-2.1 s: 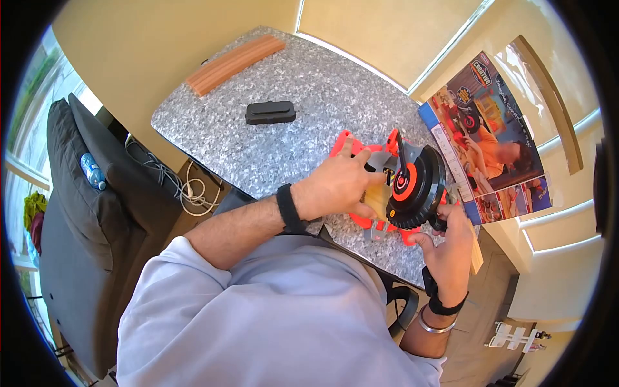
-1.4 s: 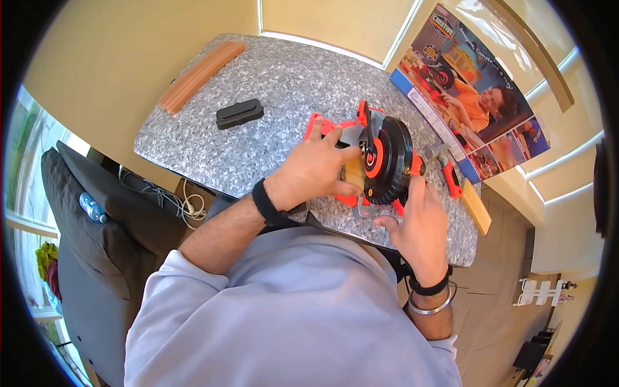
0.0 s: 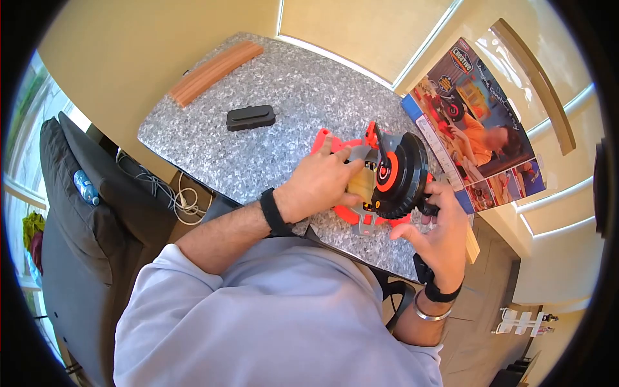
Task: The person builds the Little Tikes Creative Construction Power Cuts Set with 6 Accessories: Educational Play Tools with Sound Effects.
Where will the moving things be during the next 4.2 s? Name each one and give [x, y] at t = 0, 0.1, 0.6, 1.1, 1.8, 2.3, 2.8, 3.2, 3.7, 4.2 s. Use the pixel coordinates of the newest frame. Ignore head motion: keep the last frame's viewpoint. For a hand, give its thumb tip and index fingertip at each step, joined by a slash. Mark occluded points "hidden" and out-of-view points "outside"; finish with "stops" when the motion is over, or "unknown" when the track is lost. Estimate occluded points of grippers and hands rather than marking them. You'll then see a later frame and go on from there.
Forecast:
right hand: [383, 234]/[426, 188] [375, 242]/[417, 195] [374, 235]/[414, 204] [377, 230]/[417, 201] [370, 238]/[419, 185] [377, 233]/[437, 176] [408, 207]/[458, 152] [369, 238]/[422, 176] [370, 238]/[427, 177] [373, 231]/[430, 166]

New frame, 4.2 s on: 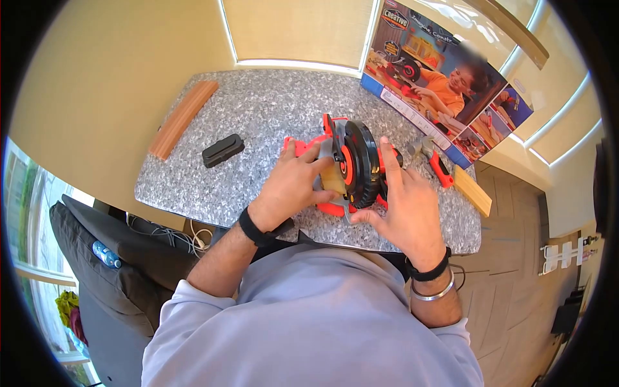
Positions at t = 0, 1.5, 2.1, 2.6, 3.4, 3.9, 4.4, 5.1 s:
short grooved toy wood block: [338, 179] [347, 199] [350, 196] [339, 178] [340, 184] [343, 194] [353, 210] [338, 177]
left hand: [326, 195]/[327, 158] [337, 217]/[339, 179] [337, 213]/[336, 178] [339, 193]/[330, 158] [341, 201]/[335, 168] [339, 212]/[339, 178] [333, 224]/[339, 189] [338, 192]/[327, 159]
right hand: [354, 219]/[387, 135] [339, 215]/[391, 136] [352, 193]/[407, 109] [352, 225]/[384, 165] [348, 230]/[389, 182] [345, 232]/[391, 185] [349, 229]/[389, 173] [350, 233]/[388, 181]

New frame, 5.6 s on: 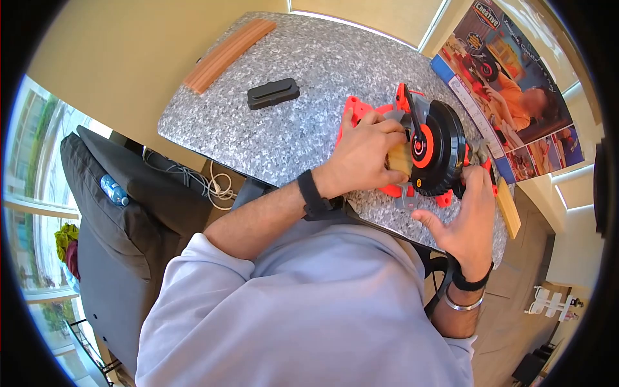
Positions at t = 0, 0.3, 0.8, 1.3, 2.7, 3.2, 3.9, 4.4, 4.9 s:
red and black toy miter saw: [418, 150] [418, 150] [418, 152] [422, 148] [418, 151] [418, 151] [429, 136] stops
short grooved toy wood block: [402, 162] [403, 170] [408, 186] [409, 179] [408, 181] [408, 199] [394, 177] [418, 197] [419, 197]
left hand: [398, 179]/[399, 142] [397, 190]/[400, 152] [388, 198]/[403, 160] [389, 194]/[399, 152] [390, 194]/[401, 158] [377, 202]/[402, 172] [362, 191]/[390, 143] [388, 210]/[409, 162] [389, 204]/[410, 163]
right hand: [409, 213]/[460, 172] [409, 214]/[460, 173] [408, 218]/[459, 173] [426, 206]/[474, 151] [409, 213]/[457, 180] [406, 219]/[458, 181] [447, 198]/[479, 185] [425, 202]/[437, 191] [428, 205]/[437, 192]

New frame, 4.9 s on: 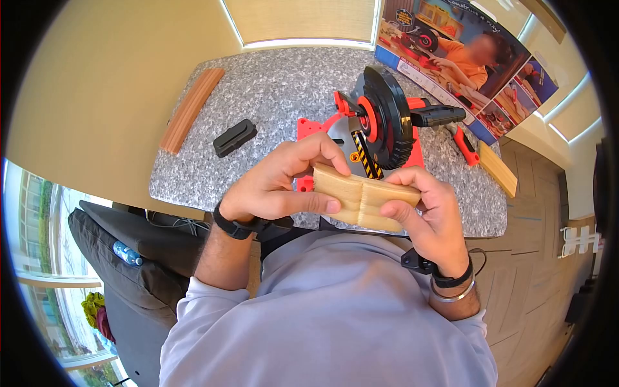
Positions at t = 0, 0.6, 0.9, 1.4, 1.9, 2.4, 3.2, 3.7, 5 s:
red and black toy miter saw: [369, 134] [369, 134] [369, 134] [369, 134] [369, 134] [369, 134] [370, 140] [351, 119] [363, 114]
short grooved toy wood block: [365, 199] [373, 197] [372, 202] [367, 209] [365, 201] [372, 206] [363, 215] [362, 212] [373, 179]
left hand: [335, 214]/[343, 171] [348, 211]/[354, 182] [351, 220]/[355, 187] [357, 215]/[359, 199] [353, 224]/[362, 177] [347, 225]/[356, 173] [337, 230]/[362, 172] [351, 234]/[373, 172] [357, 230]/[372, 157]
right hand: [376, 204]/[386, 187] [376, 213]/[399, 189] [375, 212]/[401, 192] [362, 227]/[395, 208] [362, 233]/[394, 197] [379, 207]/[406, 173] [405, 196]/[422, 166] [383, 169]/[401, 151] [460, 149]/[460, 147]

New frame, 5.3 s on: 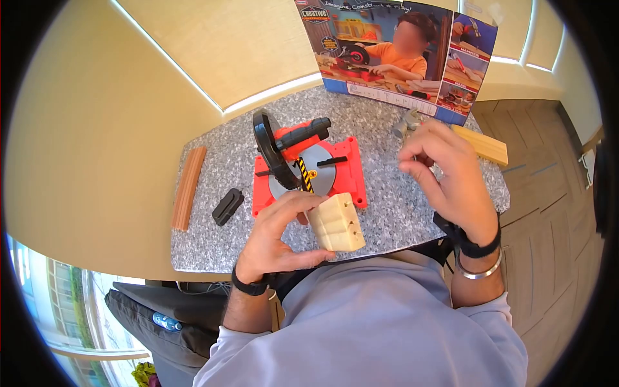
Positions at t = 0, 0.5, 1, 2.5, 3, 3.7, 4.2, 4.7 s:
short grooved toy wood block: [334, 223] [335, 220] [334, 221] [335, 223] [321, 204] [355, 249] [348, 246] [334, 232]
gray toy nail: hidden [384, 203] [381, 204] [374, 209] [361, 232] [363, 204] [374, 205] [388, 205]
left hand: [331, 254]/[324, 198] [326, 249]/[322, 199] [324, 254]/[321, 201] [324, 255]/[321, 203] [327, 255]/[295, 170] [358, 264]/[375, 235] [337, 262]/[369, 249] [350, 264]/[331, 203]
right hand: [409, 161]/[412, 153] [400, 194]/[397, 191] [394, 198]/[396, 192] [387, 204]/[386, 198] [379, 221]/[382, 214] [378, 201]/[374, 197] [392, 190]/[389, 190] [397, 202]/[402, 202]

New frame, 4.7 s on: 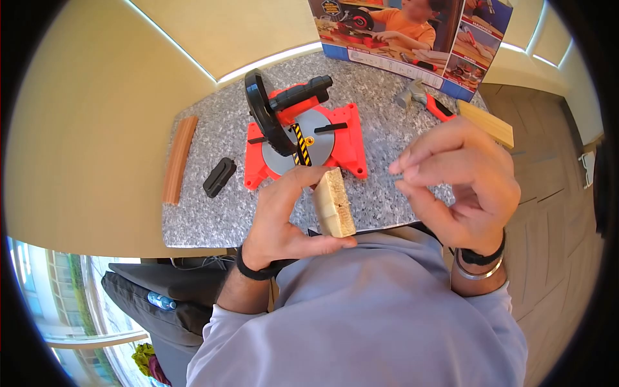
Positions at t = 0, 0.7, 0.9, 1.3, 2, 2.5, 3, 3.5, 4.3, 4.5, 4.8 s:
short grooved toy wood block: [333, 204] [326, 228] [326, 228] [325, 230] [325, 231] [324, 228] [320, 223] [312, 213] [301, 199] [300, 198] [289, 198]
gray toy nail: [398, 175] [369, 207] [370, 210] [368, 211] [362, 211] [363, 207] [358, 223] [351, 213] [338, 192] [336, 191] [324, 189]
left hand: [349, 240]/[329, 171] [345, 250]/[342, 182] [354, 275]/[339, 182] [351, 266]/[342, 187] [355, 270]/[340, 192] [350, 256]/[339, 188] [347, 250]/[334, 180] [343, 243]/[323, 169] [333, 224]/[308, 154] [334, 224]/[307, 155] [326, 222]/[294, 152]
right hand: [407, 172]/[416, 171] [374, 211]/[388, 209] [374, 214]/[395, 215] [371, 214]/[400, 220] [365, 207]/[404, 220] [368, 208]/[403, 215] [362, 223]/[393, 229] [396, 167]/[422, 138] [443, 130]/[449, 110] [441, 134]/[448, 117] [447, 125]/[455, 108]

